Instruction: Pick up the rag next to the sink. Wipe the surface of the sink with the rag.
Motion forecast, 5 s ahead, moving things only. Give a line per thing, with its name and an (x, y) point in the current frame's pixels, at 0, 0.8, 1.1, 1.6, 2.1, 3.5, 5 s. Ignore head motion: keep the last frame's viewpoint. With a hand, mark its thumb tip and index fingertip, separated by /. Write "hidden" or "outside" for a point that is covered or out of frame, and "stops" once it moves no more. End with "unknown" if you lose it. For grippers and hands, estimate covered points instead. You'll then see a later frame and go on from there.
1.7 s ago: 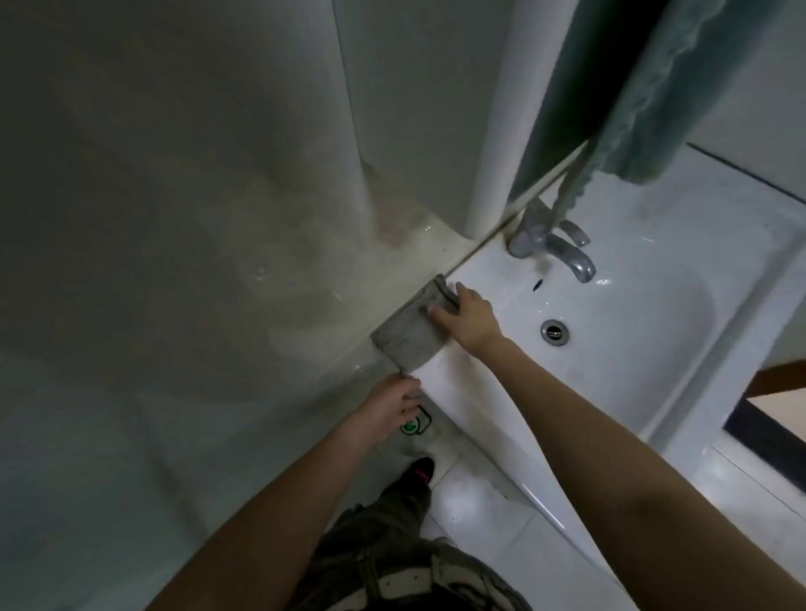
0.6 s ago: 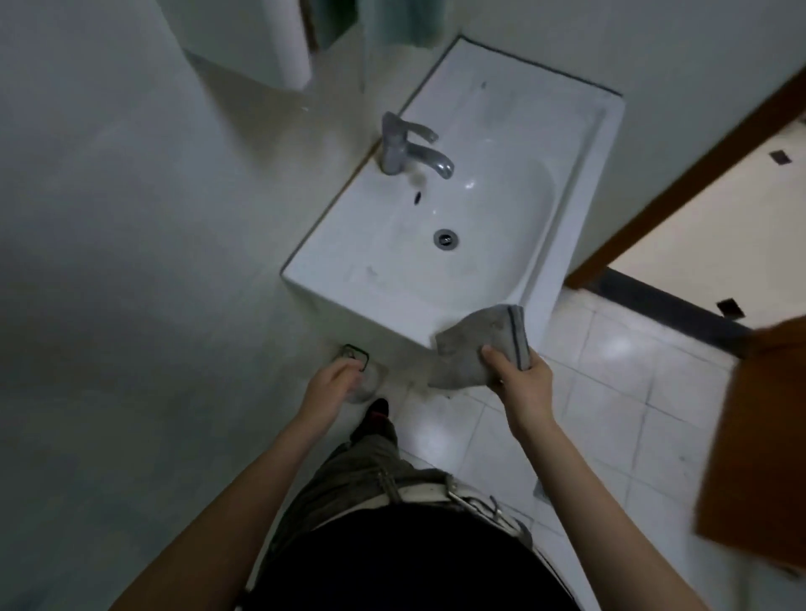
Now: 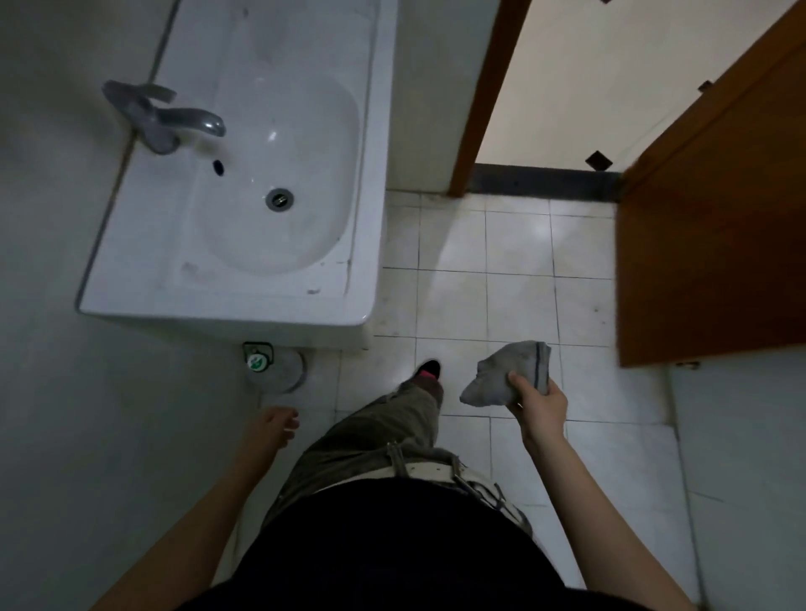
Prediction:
gray rag: (508, 373) (643, 178) (600, 83) (481, 43) outside (260, 25) (247, 14)
left hand: (287, 413)/(297, 421) (468, 197)/(478, 198) (463, 182)/(469, 186) (440, 186)/(445, 183) (351, 58)/(355, 64) (357, 118)/(353, 132) (363, 134)/(345, 140)
right hand: (509, 376)/(517, 369) (647, 174)/(651, 175) (602, 83)/(602, 77) (487, 35)/(479, 35) outside (252, 46)/(234, 45) (256, 28)/(237, 32)

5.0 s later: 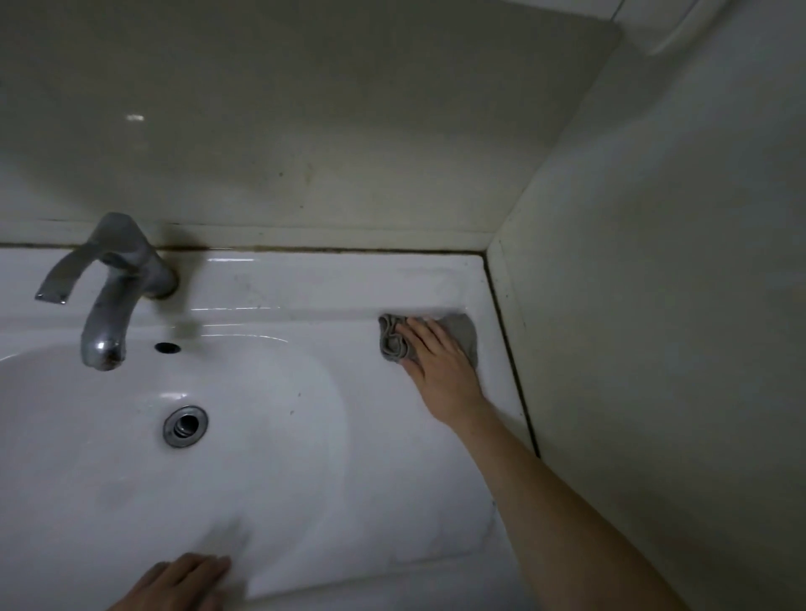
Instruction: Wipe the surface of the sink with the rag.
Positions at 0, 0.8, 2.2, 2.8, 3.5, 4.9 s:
gray rag: (428, 338) (436, 347) (417, 528) (447, 444) (427, 436) hidden
left hand: (216, 603)/(227, 552) (217, 596)/(227, 577) stops
right hand: (404, 355)/(404, 327) (421, 357)/(429, 329) (390, 573)/(377, 534) (421, 462)/(420, 424) (405, 458)/(406, 422) unknown

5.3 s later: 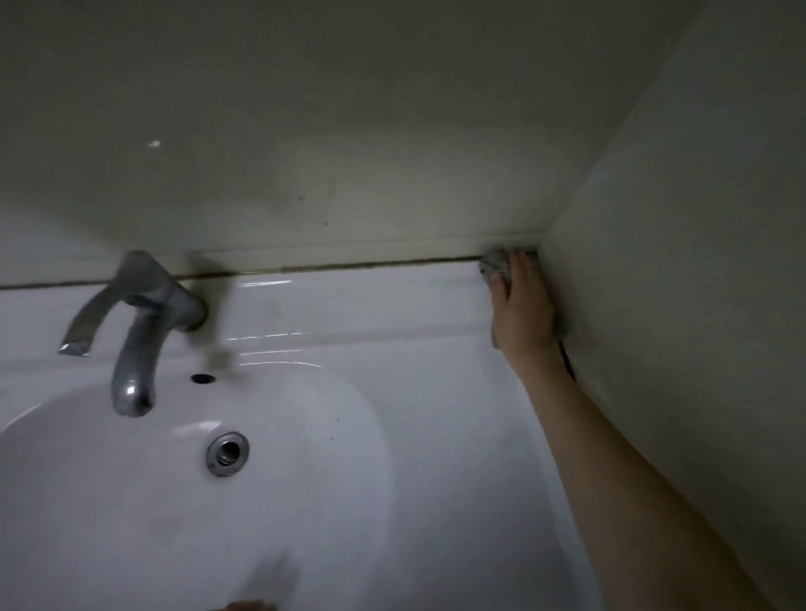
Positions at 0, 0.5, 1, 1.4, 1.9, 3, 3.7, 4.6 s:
gray rag: hidden hidden hidden (270, 302) (323, 361) (488, 433) (482, 578) outside

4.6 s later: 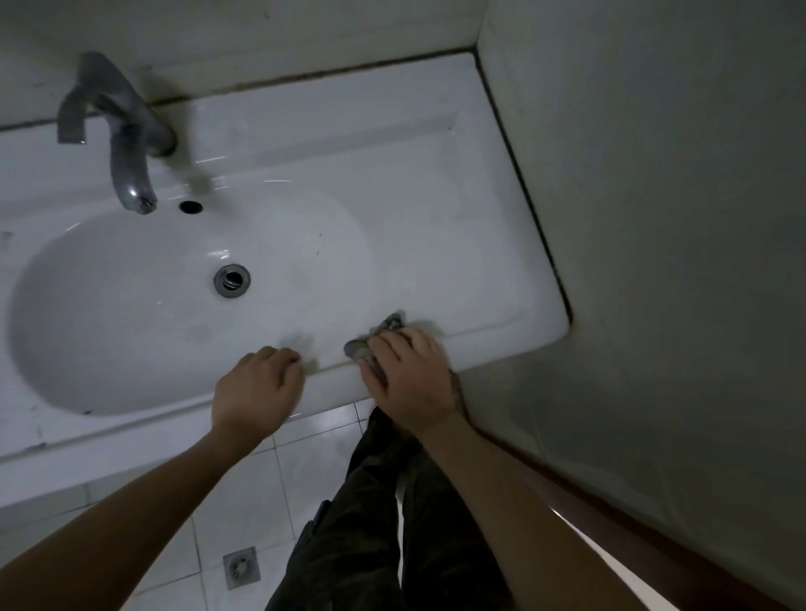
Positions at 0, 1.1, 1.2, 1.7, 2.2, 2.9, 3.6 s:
gray rag: (378, 345) (393, 346) (348, 358) (238, 386) (348, 355) (178, 387) outside
left hand: (289, 361)/(297, 356) (287, 363)/(290, 375) (286, 365)/(288, 380) (124, 420)/(136, 429) (122, 418)/(136, 421) (129, 420)/(135, 429) outside
right hand: (365, 353)/(377, 347) (384, 342)/(386, 343) (342, 355)/(344, 358) (219, 388)/(233, 391) (343, 359)/(350, 355) (148, 412)/(164, 408) outside

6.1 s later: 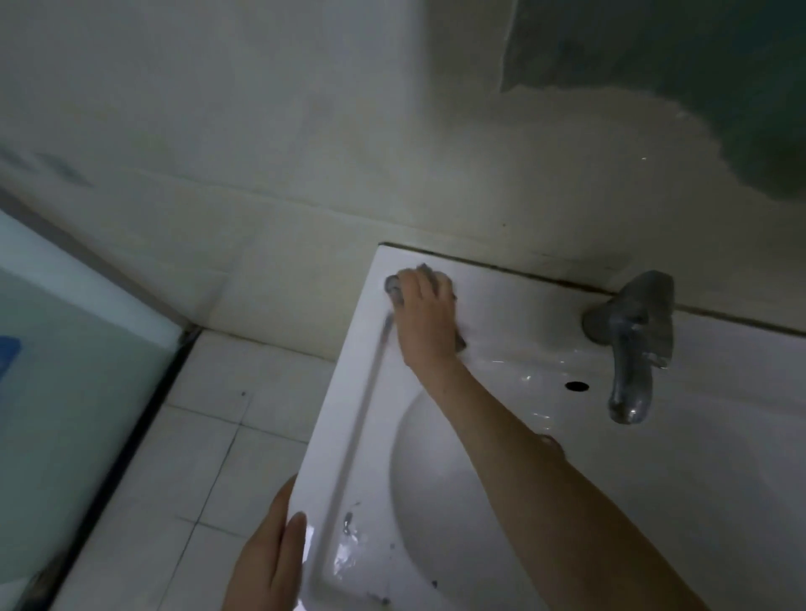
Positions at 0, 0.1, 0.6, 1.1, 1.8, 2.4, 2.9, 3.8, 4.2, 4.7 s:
gray rag: (419, 292) (390, 300) (423, 355) (401, 360) outside outside (431, 523) (526, 557) (666, 436) (495, 556)
left hand: (293, 519)/(293, 470) (300, 513)/(304, 467) (298, 518)/(313, 472) (299, 516)/(313, 478) (297, 516)/(310, 484) (296, 519)/(311, 487) (299, 518)/(312, 485) (297, 519)/(315, 492) (303, 513)/(325, 496) (307, 521)/(323, 501)
right hand: (409, 295)/(403, 285) (368, 306)/(363, 297) (420, 333)/(431, 313) (393, 391)/(393, 358) outside outside/(558, 609) (424, 539)/(433, 521) (544, 583)/(523, 557) (682, 464)/(640, 449) (493, 577)/(477, 540)

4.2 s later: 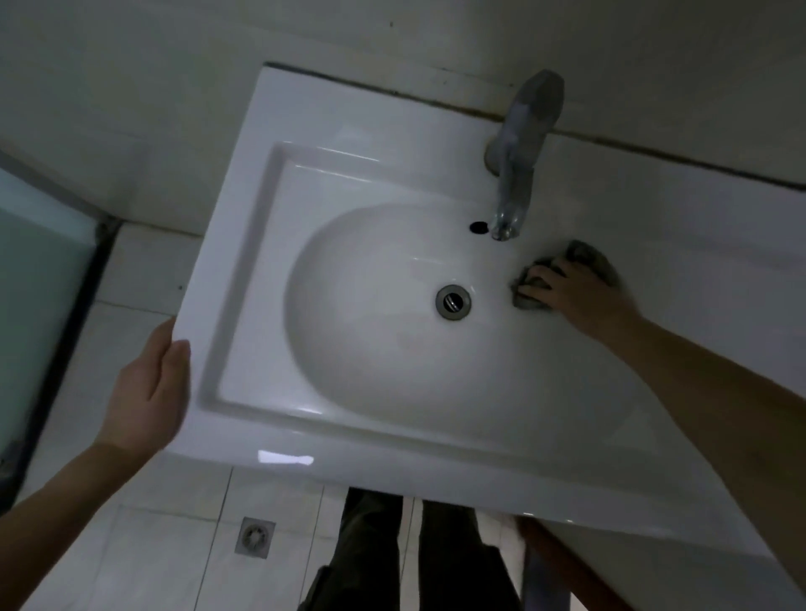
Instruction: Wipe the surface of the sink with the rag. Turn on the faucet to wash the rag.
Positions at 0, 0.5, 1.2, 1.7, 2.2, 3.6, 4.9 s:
gray rag: (560, 275) (395, 380) (342, 301) (481, 381) (498, 350) (458, 282) (472, 281)
left hand: (184, 338)/(206, 323) (183, 342)/(201, 324) (177, 341)/(187, 310) (296, 325)/(286, 279) (304, 308)/(291, 263) (453, 171)/(445, 194) (455, 248)/(472, 270)
right hand: (570, 298)/(538, 289) (391, 395)/(380, 369) (334, 319)/(332, 298) (479, 402)/(466, 386) (487, 371)/(482, 347) (467, 239)/(446, 249) (466, 264)/(479, 295)

